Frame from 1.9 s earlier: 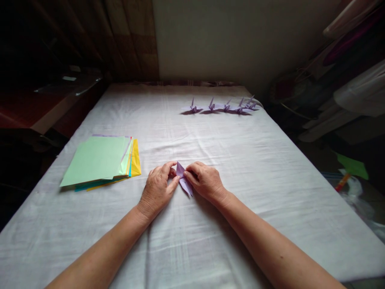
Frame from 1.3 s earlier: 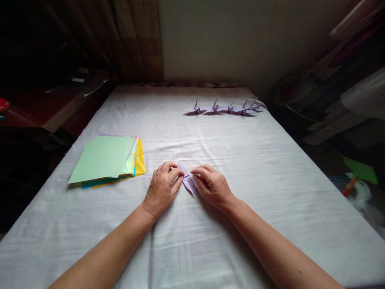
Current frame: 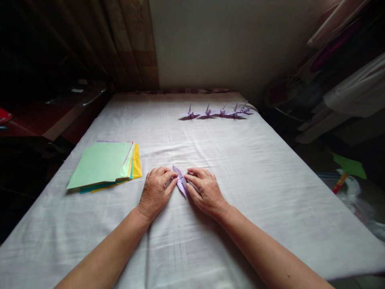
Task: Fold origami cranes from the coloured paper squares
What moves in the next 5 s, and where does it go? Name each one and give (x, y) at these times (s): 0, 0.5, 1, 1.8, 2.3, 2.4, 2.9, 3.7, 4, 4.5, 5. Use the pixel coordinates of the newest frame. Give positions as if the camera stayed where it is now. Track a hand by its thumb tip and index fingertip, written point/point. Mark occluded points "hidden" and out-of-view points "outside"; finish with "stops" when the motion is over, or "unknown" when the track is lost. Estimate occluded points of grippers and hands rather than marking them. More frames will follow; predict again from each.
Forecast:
purple origami crane: (180, 180) (178, 176) (175, 174) (181, 185) stops
left hand: (176, 179)/(177, 178) (178, 180)/(178, 177) (174, 176)/(175, 178) (176, 182)/(182, 178) (175, 186)/(182, 181) (175, 187)/(182, 181) (175, 190)/(182, 182) (174, 184)/(173, 188) (175, 184)/(173, 189) (173, 183)/(175, 174) (173, 183)/(178, 177)
right hand: (188, 184)/(182, 179) (184, 189)/(179, 171) (182, 192)/(177, 173) (189, 185)/(183, 181) (185, 187)/(182, 185) (185, 187)/(182, 185) (183, 188)/(183, 187) (193, 191)/(180, 182) (189, 191)/(179, 185) (185, 190)/(179, 184) (185, 192)/(177, 185)

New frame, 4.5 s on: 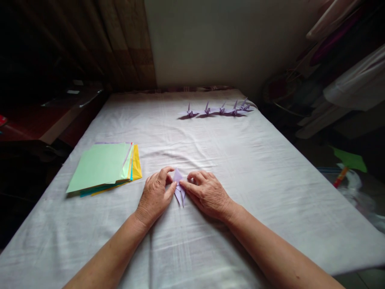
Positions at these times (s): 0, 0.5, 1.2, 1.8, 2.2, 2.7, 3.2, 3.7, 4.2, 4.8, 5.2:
left hand: (174, 182)/(176, 173) (174, 183)/(179, 176) (174, 183)/(175, 171) (172, 179)/(174, 170) (170, 179)/(175, 170) (171, 187)/(176, 180) (178, 191)/(180, 184) (175, 190)/(178, 176) (176, 191)/(175, 181) (175, 188)/(175, 178) (176, 189)/(177, 175)
right hand: (186, 189)/(180, 183) (186, 191)/(178, 184) (190, 191)/(182, 181) (182, 195)/(174, 187) (186, 196)/(174, 186) (186, 191)/(180, 180) (187, 191)/(182, 172) (180, 182)/(178, 166) (185, 175)/(183, 165) (181, 184)/(177, 182) (182, 181)/(177, 178)

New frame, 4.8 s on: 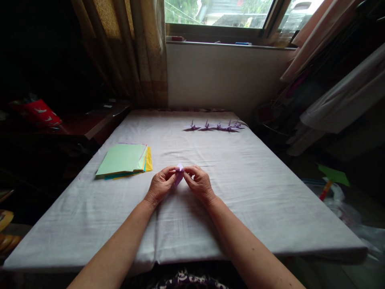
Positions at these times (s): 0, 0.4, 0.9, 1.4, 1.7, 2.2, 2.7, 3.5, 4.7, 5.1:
purple origami crane: (180, 173) (180, 175) (180, 176) (178, 179) (178, 179) (176, 180) (176, 182) (174, 184) (182, 175) (179, 176)
left hand: (179, 174)/(179, 170) (180, 176)/(181, 168) (180, 173)/(181, 172) (181, 176)/(182, 178) (182, 175)/(181, 179) (182, 175)/(181, 181) (181, 177)/(179, 183) (182, 179)/(181, 182) (181, 178)/(178, 169) (179, 176)/(176, 177)

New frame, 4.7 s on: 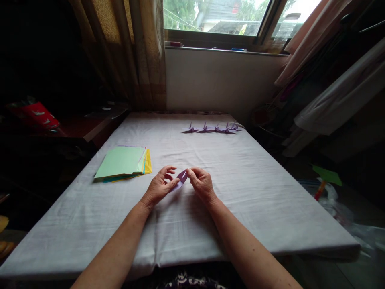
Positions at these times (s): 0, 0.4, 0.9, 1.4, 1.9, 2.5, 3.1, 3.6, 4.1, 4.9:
left hand: (180, 180)/(177, 171) (178, 178)/(176, 179) (174, 179)/(177, 178) (181, 181)/(180, 180) (181, 181)/(181, 179) (180, 182)/(182, 180) (180, 181)/(179, 176) (182, 182)/(181, 177) (182, 181)/(181, 182) (181, 177)/(179, 178)
right hand: (187, 169)/(187, 177) (182, 176)/(180, 179) (182, 175)/(181, 175) (179, 177)/(178, 177) (179, 177)/(178, 177) (180, 177)/(179, 178) (184, 180)/(182, 180) (183, 178)/(182, 178) (182, 178)/(181, 179) (182, 177)/(179, 177)

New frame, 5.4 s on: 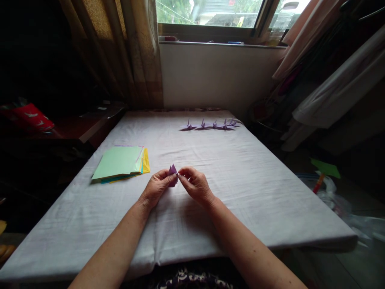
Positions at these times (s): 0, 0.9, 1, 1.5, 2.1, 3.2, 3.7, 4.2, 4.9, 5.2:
purple origami crane: (173, 175) (170, 175) (169, 175) (173, 176) (173, 176) (175, 177) (181, 175) (182, 170) stops
left hand: (178, 176)/(176, 176) (176, 173)/(175, 174) (176, 173)/(175, 175) (178, 174)/(178, 175) (178, 173)/(177, 176) (178, 175)/(177, 175) (178, 177)/(175, 175) (174, 172)/(169, 179) stops
right hand: (179, 176)/(178, 176) (176, 178)/(176, 178) (176, 178)/(176, 178) (181, 176)/(182, 173) (179, 175)/(179, 179) (178, 174)/(178, 170) (188, 167)/(187, 168) (193, 164)/(192, 167) stops

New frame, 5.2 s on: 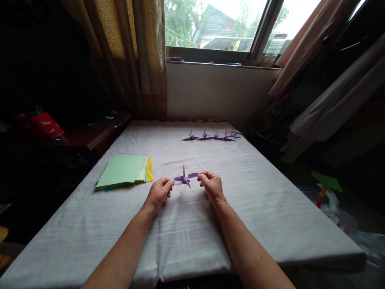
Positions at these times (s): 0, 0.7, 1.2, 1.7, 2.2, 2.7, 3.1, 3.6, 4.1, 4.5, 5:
purple origami crane: (185, 179) (185, 179) (185, 179) (185, 179) (185, 180) (183, 179) (181, 179) (181, 178) (202, 156) (230, 144) (240, 138)
left hand: (176, 181)/(171, 187) (176, 181)/(171, 187) (176, 180)/(171, 186) (176, 180)/(171, 186) (177, 180)/(171, 187) (175, 178)/(171, 185) (174, 178)/(170, 184) (172, 176)/(171, 184) (170, 167)/(170, 173) (181, 164)/(179, 169) (180, 165)/(179, 170)
right hand: (199, 174)/(197, 177) (199, 174)/(198, 177) (199, 174)/(197, 178) (198, 174)/(197, 178) (199, 173)/(197, 178) (198, 172)/(199, 174) (189, 181)/(190, 186) (189, 180)/(188, 185) (207, 158)/(207, 162) (234, 146)/(234, 147) (242, 139)/(243, 140)

